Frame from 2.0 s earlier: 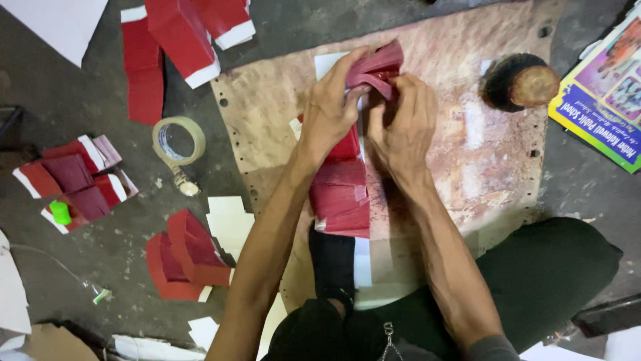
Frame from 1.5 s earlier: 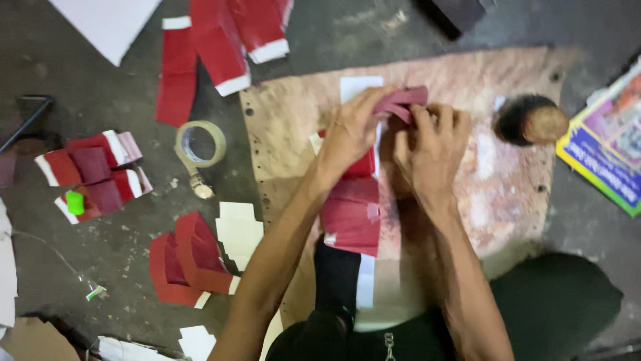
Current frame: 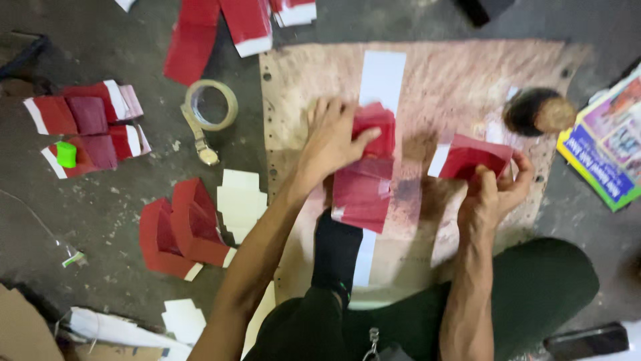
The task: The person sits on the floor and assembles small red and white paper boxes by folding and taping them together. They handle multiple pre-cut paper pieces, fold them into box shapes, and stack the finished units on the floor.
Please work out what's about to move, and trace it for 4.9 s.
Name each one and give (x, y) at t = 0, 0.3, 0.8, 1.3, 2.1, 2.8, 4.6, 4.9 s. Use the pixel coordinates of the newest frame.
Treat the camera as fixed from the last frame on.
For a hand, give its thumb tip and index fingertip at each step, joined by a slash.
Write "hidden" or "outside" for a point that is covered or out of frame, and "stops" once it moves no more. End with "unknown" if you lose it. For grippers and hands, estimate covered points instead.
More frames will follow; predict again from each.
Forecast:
large stack of red paper box blanks: (365, 172) (369, 180) (371, 180) (363, 162) (373, 168) (377, 177) stops
small bundle of red paper box blanks: (473, 160) (467, 123) (378, 133) hidden hidden hidden hidden hidden
left hand: (373, 131)/(356, 105) (369, 173)/(373, 145) (381, 156)/(354, 98) (361, 138)/(351, 110) (364, 157)/(342, 117) (367, 156)/(375, 136) unknown
right hand: (480, 166)/(512, 149) (462, 127)/(489, 102) (409, 147)/(446, 94) (342, 194)/(381, 142) (395, 178)/(427, 127) outside unknown

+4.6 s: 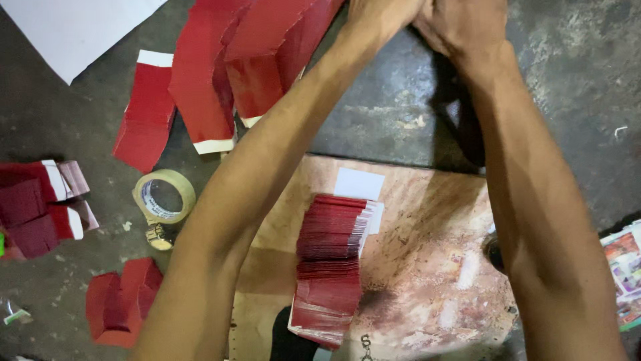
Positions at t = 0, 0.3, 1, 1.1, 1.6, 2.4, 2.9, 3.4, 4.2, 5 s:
small bundle of red paper box blanks: hidden hidden (448, 85) (443, 114) (395, 142) (413, 162) (400, 223) (427, 205) (340, 306) (250, 298)

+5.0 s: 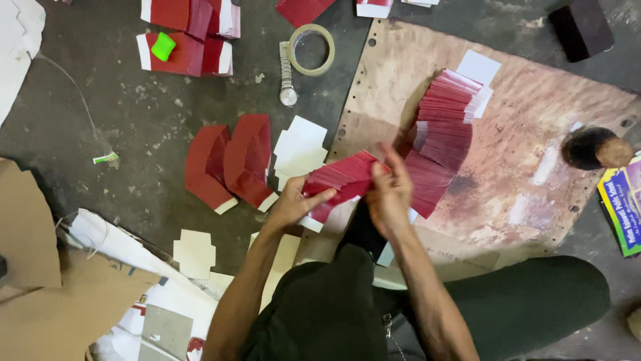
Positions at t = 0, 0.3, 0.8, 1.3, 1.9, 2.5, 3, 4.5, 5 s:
small bundle of red paper box blanks: (339, 183) (349, 150) (340, 157) (341, 164) (344, 157) (343, 159) (341, 158) (343, 169) (343, 167)
left hand: (336, 190)/(337, 178) (335, 178)/(338, 142) (350, 184)/(320, 142) (337, 181)/(327, 151) (333, 174)/(328, 150) (333, 173)/(326, 152) (332, 174)/(326, 150) (335, 178)/(334, 156) (337, 178)/(333, 152)
right hand: (372, 164)/(374, 144) (323, 209)/(346, 158) (358, 179)/(379, 136) (353, 182)/(381, 139) (354, 189)/(354, 167) (355, 183)/(357, 161) (355, 181)/(356, 161) (355, 185)/(374, 153) (346, 187)/(350, 153)

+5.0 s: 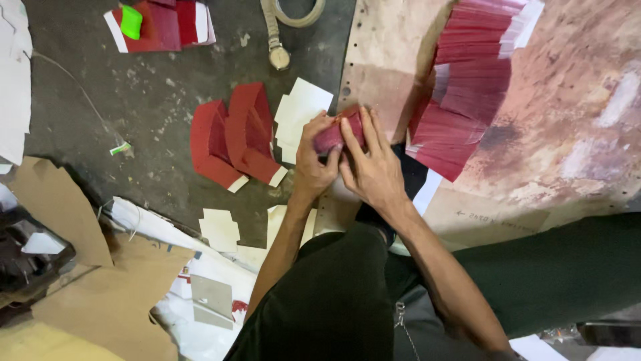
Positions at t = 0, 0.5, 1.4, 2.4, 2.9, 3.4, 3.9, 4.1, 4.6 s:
large stack of red paper box blanks: (469, 88) (469, 88) (469, 88) (469, 88) (451, 118) (457, 123) (467, 93) (463, 106) (474, 108)
small bundle of red paper box blanks: (339, 132) (339, 128) (341, 120) (365, 113) (628, 115) (482, 56) hidden hidden hidden
left hand: (336, 144)/(326, 117) (337, 148)/(328, 119) (339, 143)/(323, 105) (355, 127)/(353, 80) (498, 48)/(483, 28) (468, 73)/(468, 10) (458, 41)/(468, 11) (458, 41)/(470, 25) (454, 58)/(465, 25)
right hand: (345, 155)/(343, 116) (360, 143)/(354, 130) (355, 148)/(358, 100) (399, 139)/(394, 109) (612, 138)/outside (503, 80)/(550, 25) (437, 124)/(529, 72) (455, 111)/(503, 51) (537, 133)/(566, 67)

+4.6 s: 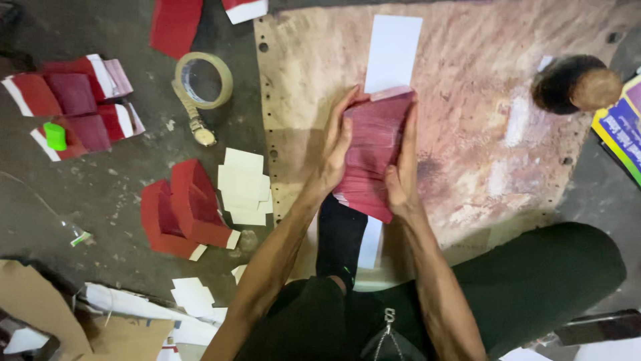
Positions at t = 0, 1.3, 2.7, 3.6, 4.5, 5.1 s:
large stack of red paper box blanks: (374, 152) (377, 126) (373, 137) (374, 152) (375, 153) (377, 144)
left hand: (346, 113)/(353, 80) (351, 108)/(352, 81) (327, 134)/(342, 97) (364, 109)/(366, 87) (359, 128)/(364, 121) (354, 128)/(361, 114)
right hand: (421, 170)/(441, 100) (372, 209)/(392, 177) (327, 217)/(352, 163) (373, 177)/(423, 115) (412, 177)/(425, 124) (351, 194)/(406, 134)

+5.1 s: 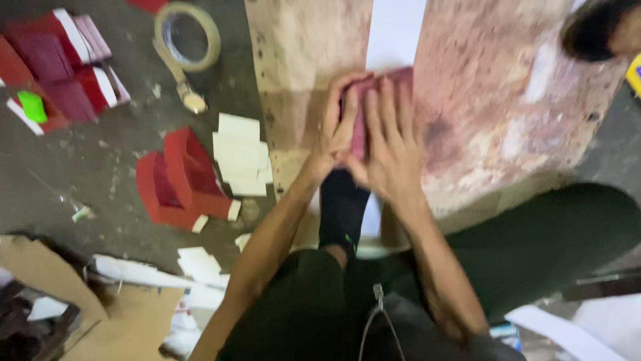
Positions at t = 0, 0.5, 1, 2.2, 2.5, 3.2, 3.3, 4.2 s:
large stack of red paper box blanks: (375, 115) (374, 111) (375, 129) (375, 128) (387, 108) (364, 140) (372, 147) (373, 138)
left hand: (350, 100)/(357, 84) (355, 86)/(361, 71) (353, 94)/(360, 70) (340, 120)/(341, 81) (363, 100)/(365, 81) (354, 101)/(358, 86) (352, 100)/(358, 86) (360, 98)/(363, 88)
right hand: (348, 170)/(404, 101) (413, 158)/(430, 88) (449, 120)/(432, 61) (363, 206)/(409, 170) (344, 189)/(389, 123) (358, 155)/(405, 81) (396, 140)/(426, 75) (430, 137)/(426, 79)

